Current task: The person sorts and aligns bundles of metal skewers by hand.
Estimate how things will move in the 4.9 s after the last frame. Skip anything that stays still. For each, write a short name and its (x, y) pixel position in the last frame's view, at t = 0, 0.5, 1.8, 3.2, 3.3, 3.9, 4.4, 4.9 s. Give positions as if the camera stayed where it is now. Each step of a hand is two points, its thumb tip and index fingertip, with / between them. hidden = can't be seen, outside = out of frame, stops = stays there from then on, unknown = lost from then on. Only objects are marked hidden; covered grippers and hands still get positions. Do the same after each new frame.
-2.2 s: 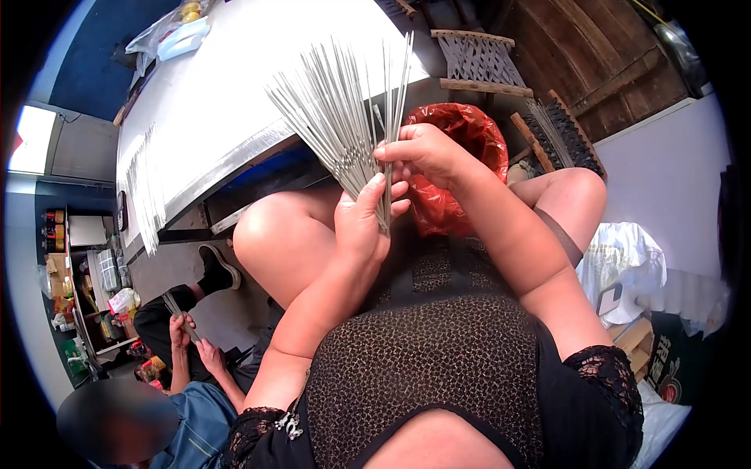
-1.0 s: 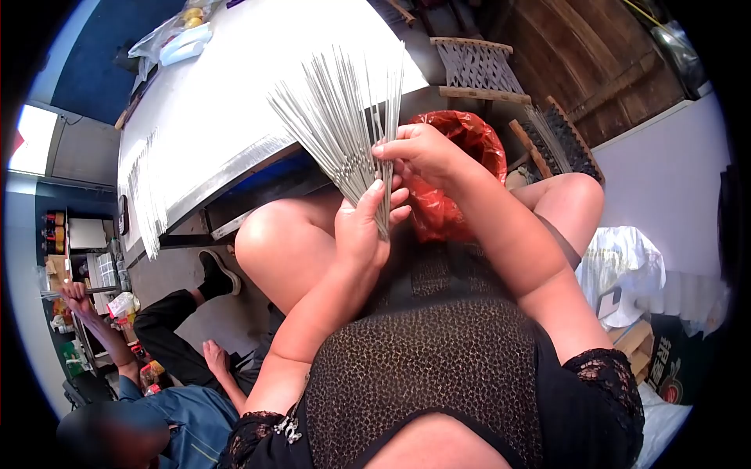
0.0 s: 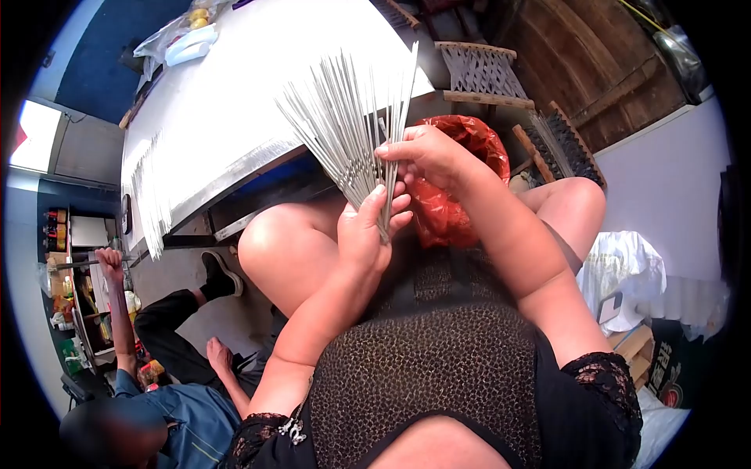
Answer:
bundle of metal skewers: (359, 152) (360, 153) (357, 151) (357, 157) (362, 158) (457, 122) outside (328, 8)
left hand: (379, 190)/(385, 180) (380, 187)/(385, 179) (374, 189)/(377, 176) (383, 196)/(391, 193) (388, 200)/(398, 197) (450, 212)/(454, 222) (401, 26)/(402, 7) (388, 43)/(381, 33)
right hand: (382, 150)/(385, 156) (379, 152)/(384, 158) (375, 162)/(370, 163) (365, 180)/(360, 175) (368, 171)/(352, 166) (438, 162)/(413, 145) outside (327, 12)/(328, 12)

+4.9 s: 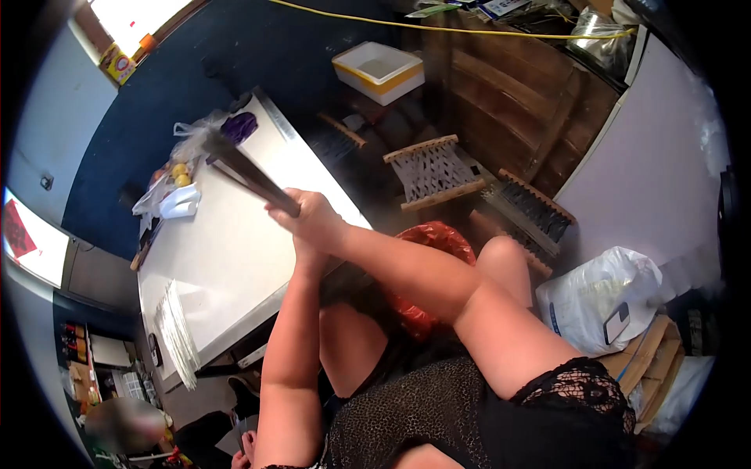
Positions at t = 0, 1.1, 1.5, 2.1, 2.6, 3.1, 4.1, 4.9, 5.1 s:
bundle of metal skewers: (275, 196) (480, 263) (489, 265) (472, 266) (468, 270) (474, 267) (313, 162) (345, 184) (369, 190)
left hand: (330, 207)/(323, 196) (489, 325)/(481, 331) (439, 328)/(434, 310) (365, 324)/(367, 312) (358, 342)/(356, 337) (350, 358)/(347, 353) (358, 228)/(350, 201) (381, 240)/(379, 250) (396, 242)/(393, 258)
right hand: (273, 211)/(275, 206) (460, 281)/(455, 280) (474, 259)/(468, 259) (456, 265)/(451, 265) (452, 270)/(448, 270) (458, 268)/(455, 268) (291, 184)/(292, 179) (327, 212)/(326, 210) (362, 203)/(348, 196)

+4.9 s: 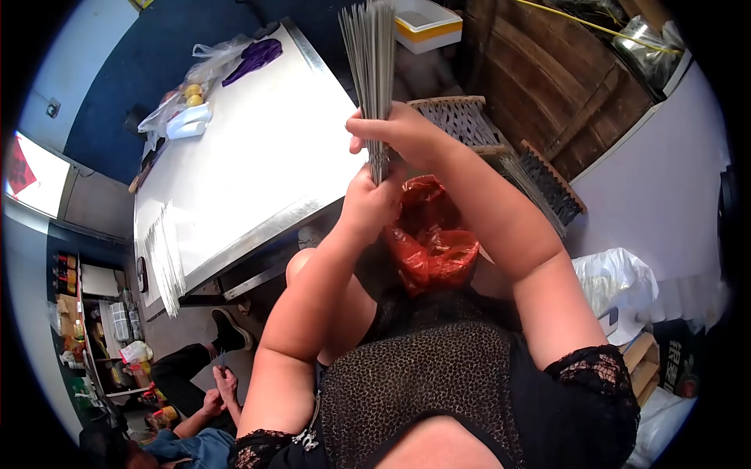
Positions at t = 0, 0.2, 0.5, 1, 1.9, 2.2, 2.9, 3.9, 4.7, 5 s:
bundle of metal skewers: (375, 103) (399, 115) (409, 138) (380, 144) (357, 195) (355, 193) (347, 197) stops
left hand: (403, 169)/(399, 179) (418, 175)/(412, 191) (419, 191)/(428, 191) (400, 178)/(404, 173) (384, 217)/(386, 210) (383, 215)/(391, 213) (371, 217)/(376, 212) (374, 218)/(377, 213) stops
right hand: (352, 127)/(350, 128) (390, 126)/(375, 119) (403, 145)/(391, 147) (398, 140)/(398, 149) (382, 195)/(385, 205) (383, 200)/(384, 205) (376, 200)/(374, 205) (377, 198)/(377, 206) (375, 206)/(376, 212) (372, 203)/(374, 208)

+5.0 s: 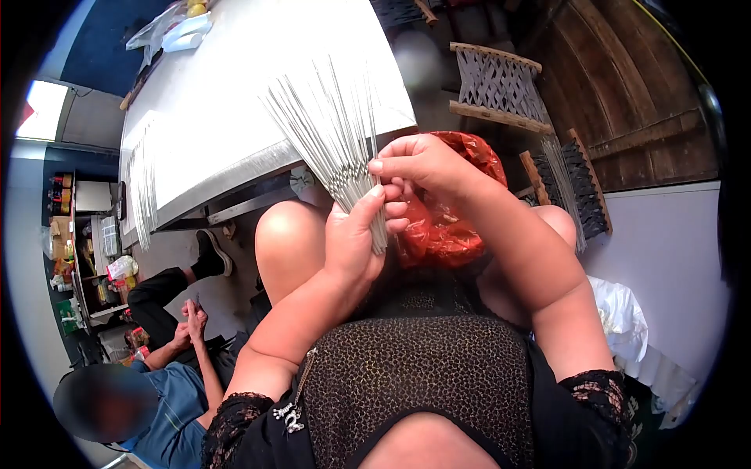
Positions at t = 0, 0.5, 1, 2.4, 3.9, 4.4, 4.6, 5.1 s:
left hand: (379, 191)/(385, 179) (379, 189)/(384, 177) (380, 188)/(386, 175) (375, 186)/(381, 170) (369, 191)/(376, 174) (366, 188)/(374, 173) stops
right hand: (375, 166)/(378, 172) (372, 171)/(374, 178) (370, 169)/(373, 178) (373, 169)/(369, 169) (363, 166)/(360, 167) (359, 165)/(352, 166) (361, 166)/(354, 167) (358, 165)/(361, 165)

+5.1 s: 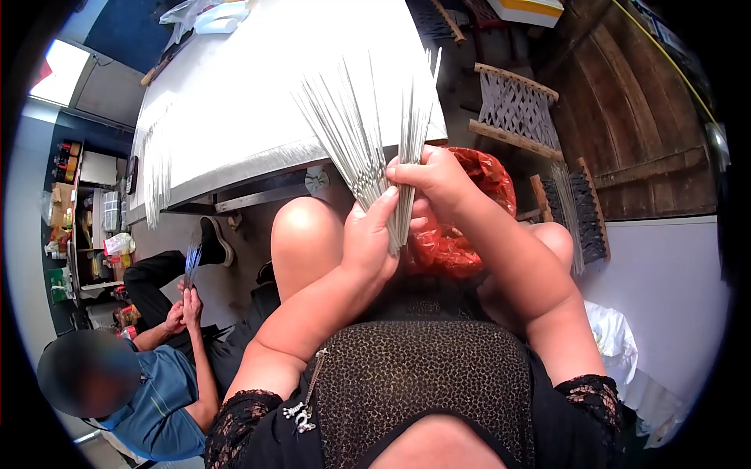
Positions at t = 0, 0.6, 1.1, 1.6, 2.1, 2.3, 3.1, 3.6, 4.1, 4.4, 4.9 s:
bundle of metal skewers: (375, 158) (375, 161) (379, 161) (366, 160) (354, 171) (364, 157) (330, 36) (313, 106) (335, 174) (336, 181) (327, 144)
left hand: (392, 190)/(399, 174) (388, 188)/(401, 177) (392, 191)/(401, 180) (389, 194)/(396, 181) (368, 203)/(377, 202) (376, 216)/(376, 220) (363, 94)/(352, 61) (351, 176)/(350, 186) (357, 203)/(363, 209) (362, 212)/(368, 213) (362, 155)/(366, 166)
right hand: (391, 168)/(393, 169) (395, 171)/(392, 173) (406, 169)/(402, 178) (384, 168)/(381, 177) (383, 168)/(369, 182) (347, 162)/(335, 157) (297, 63)/(303, 52) (308, 153)/(332, 139) (427, 270)/(425, 257) (432, 269)/(431, 258) (420, 277)/(418, 266)

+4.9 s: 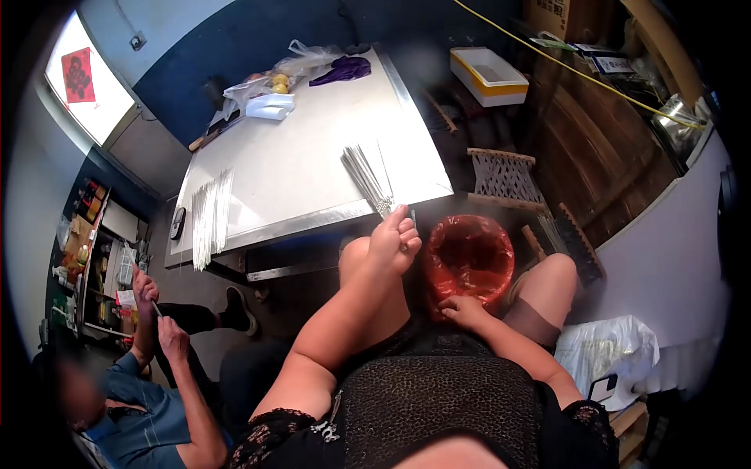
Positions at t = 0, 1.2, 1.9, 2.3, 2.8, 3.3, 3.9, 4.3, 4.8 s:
bundle of metal skewers: (378, 198) (386, 203) (386, 204) (395, 117) (369, 118) (392, 168) (387, 231) stops
left hand: (401, 205)/(404, 212) (402, 213)/(414, 218) (402, 211)/(413, 217) (417, 166)/(419, 161) (383, 152)/(392, 144) (430, 219)/(429, 229) (409, 263)/(403, 274) (408, 263)/(402, 274) (400, 262)/(401, 266)
right hand: (444, 312)/(441, 305) (445, 324)/(443, 317) (445, 314)/(444, 310) (382, 144)/(410, 102) (360, 126)/(362, 124) (377, 189)/(392, 182) (398, 250)/(393, 262) (398, 250)/(396, 261) (391, 247)/(393, 256)

